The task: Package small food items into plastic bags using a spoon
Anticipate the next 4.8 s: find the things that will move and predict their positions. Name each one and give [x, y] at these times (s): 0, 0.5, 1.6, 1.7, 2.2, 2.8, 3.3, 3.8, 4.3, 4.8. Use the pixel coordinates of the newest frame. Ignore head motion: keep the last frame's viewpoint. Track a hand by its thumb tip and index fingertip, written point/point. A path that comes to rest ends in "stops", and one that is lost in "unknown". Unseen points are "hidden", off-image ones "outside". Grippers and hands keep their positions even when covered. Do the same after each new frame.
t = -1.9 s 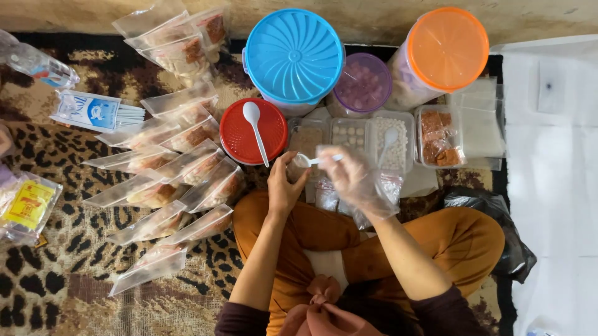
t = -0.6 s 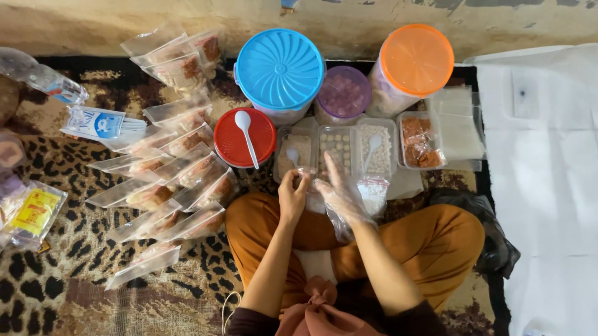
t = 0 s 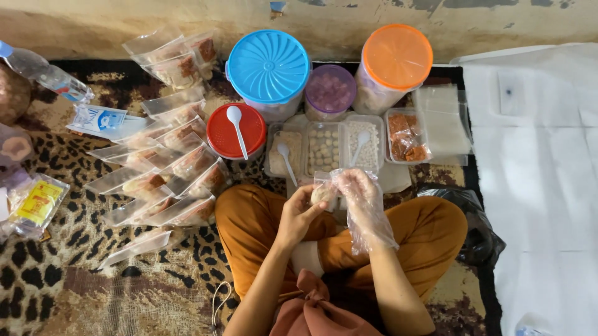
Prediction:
white plastic spoon: [287, 162] [287, 162] [287, 162] [287, 162] [287, 162] [287, 162] [287, 162] [288, 145] [299, 149] [308, 154]
small zip bag of powder: [323, 191] [335, 209] [339, 206] [338, 205] [331, 196] [299, 194] [255, 167] [259, 163] stops
left hand: [327, 203]/[321, 186] [335, 214]/[329, 200] [349, 218]/[346, 205] [345, 215]/[341, 197] [335, 209]/[318, 182] [307, 197]/[289, 181] [264, 171]/[248, 158] [269, 168]/[254, 155] stops
right hand: [340, 178]/[340, 178] [345, 201]/[351, 207] [353, 191]/[356, 196] [354, 189]/[356, 193] [341, 207]/[343, 205] [303, 202]/[308, 202] [286, 173]/[283, 164] [290, 148]/[287, 141] [302, 143]/[298, 139] [319, 146]/[314, 145]

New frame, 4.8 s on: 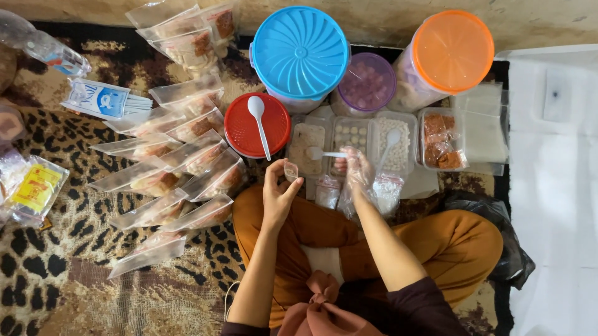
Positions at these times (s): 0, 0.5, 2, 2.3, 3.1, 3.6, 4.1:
white plastic spoon: [333, 154] [347, 150] [307, 155] stops
small zip bag of powder: [291, 171] [298, 168] [304, 184] [311, 185] [299, 195] [304, 193] [337, 198]
left hand: [303, 180]/[285, 162] [311, 174]/[295, 154] [316, 190]/[299, 172] [322, 193]/[311, 174] [308, 204]/[299, 185] [316, 200]/[299, 182] [349, 204]/[334, 182]
right hand: [350, 151]/[344, 149] [383, 140]/[370, 142] [351, 224]/[344, 212] [475, 253]/[465, 239] [462, 228]/[459, 221] [399, 222]/[391, 213] [343, 211]/[345, 199]

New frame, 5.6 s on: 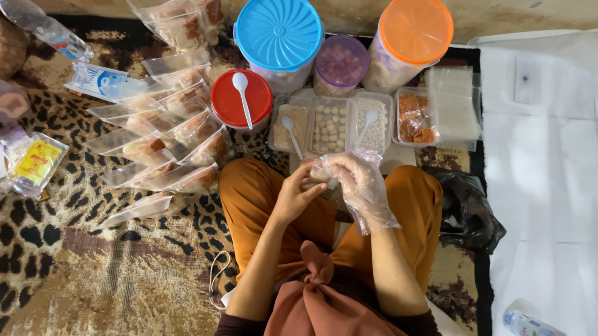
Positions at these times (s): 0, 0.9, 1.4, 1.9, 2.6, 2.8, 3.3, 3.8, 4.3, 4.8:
small zip bag of powder: [320, 172] [263, 138] [260, 138] [262, 138] [270, 143] [285, 152] [323, 173] [326, 179] [326, 180] [328, 184]
clear rectangular container lid: [367, 124] [367, 118] [304, 112] [291, 125] stops
left hand: [332, 187]/[325, 168] [273, 146]/[270, 139] [261, 144]/[265, 135] [260, 142]/[264, 136] [269, 148]/[271, 141] [289, 160]/[284, 144] [331, 184]/[325, 163] [330, 175]/[329, 178] stops
right hand: [328, 165]/[324, 164] [355, 143]/[359, 148] [304, 137]/[304, 136] [274, 155]/[276, 158] [327, 182]/[326, 176] [325, 181]/[324, 172] [329, 173]/[332, 169] [327, 182]/[331, 180] [322, 178]/[326, 177] [329, 179]/[332, 176]

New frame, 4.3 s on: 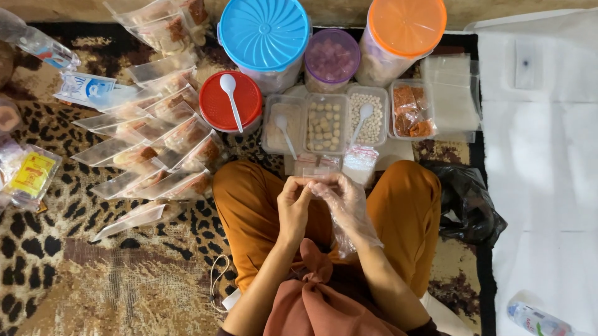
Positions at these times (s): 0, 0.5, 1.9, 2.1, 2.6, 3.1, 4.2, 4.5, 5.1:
small zip bag of powder: [315, 187] [318, 191] [320, 192] [320, 192] [323, 190] [323, 189] [322, 190] [324, 193] [329, 177]
left hand: [316, 181]/[316, 183] [317, 184]/[317, 183] [315, 180]/[315, 180] [317, 182]/[316, 181] [320, 177]/[320, 178] [316, 174]/[316, 176] [322, 181]/[322, 178] [323, 178]/[324, 180] [337, 187]/[332, 172]
right hand: [310, 185]/[315, 183] [319, 185]/[322, 181] [321, 179]/[325, 179] [316, 183]/[319, 184] [325, 178]/[326, 179] [336, 171]/[330, 177] [324, 179]/[322, 185] [332, 179]/[328, 186] [342, 167]/[329, 171]

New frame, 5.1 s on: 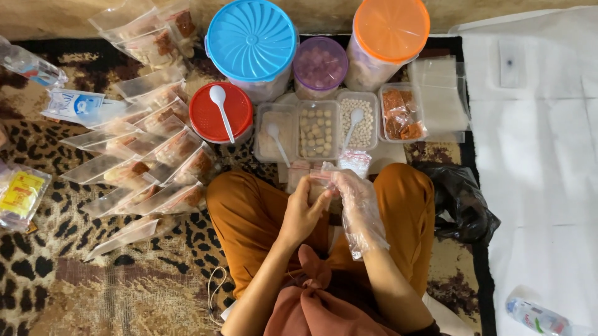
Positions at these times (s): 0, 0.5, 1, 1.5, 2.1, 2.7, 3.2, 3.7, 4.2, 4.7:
small zip bag of powder: [321, 184] [327, 191] [316, 189] [316, 200] [326, 174] [349, 120] [349, 138] [339, 176] [329, 191] [323, 180]
left hand: [330, 193]/[325, 179] [323, 191]/[327, 191] [312, 185]/[316, 190] [308, 186]/[311, 185] [341, 185]/[325, 152] [365, 120]/[354, 94] [361, 145]/[355, 117] [337, 180]/[333, 169] [327, 185]/[326, 185] [314, 169]/[315, 172]
right hand: [333, 174]/[321, 179] [324, 179]/[324, 181] [325, 180]/[316, 186] [324, 187]/[324, 190] [334, 174]/[338, 171] [367, 94]/[363, 104] [363, 133]/[362, 130] [346, 171]/[344, 176] [335, 184]/[335, 181] [321, 185]/[320, 180]

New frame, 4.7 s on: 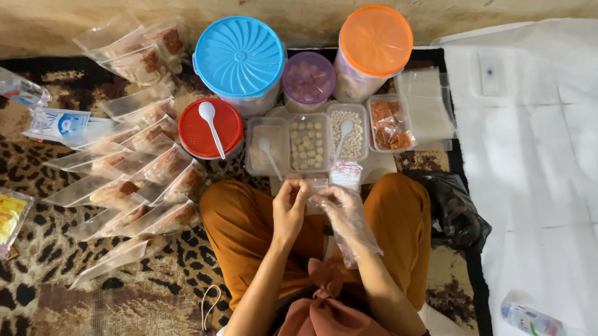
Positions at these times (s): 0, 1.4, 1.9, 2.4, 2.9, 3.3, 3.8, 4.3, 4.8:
small zip bag of powder: [315, 195] [337, 146] [361, 32] stops
left hand: [306, 185]/[307, 188] [272, 165]/[279, 158] [260, 153]/[274, 146] [260, 151]/[274, 146] [262, 153]/[275, 147] [262, 159]/[272, 152] [269, 175]/[271, 164] [284, 191]/[285, 182] [307, 197]/[304, 193]
right hand: [313, 201]/[312, 196] [340, 144]/[346, 139] [365, 29]/[367, 27] [361, 37]/[361, 35] [352, 146]/[353, 143] [324, 199]/[322, 192] [322, 201]/[322, 196] [334, 196]/[333, 200] [328, 198]/[338, 193]

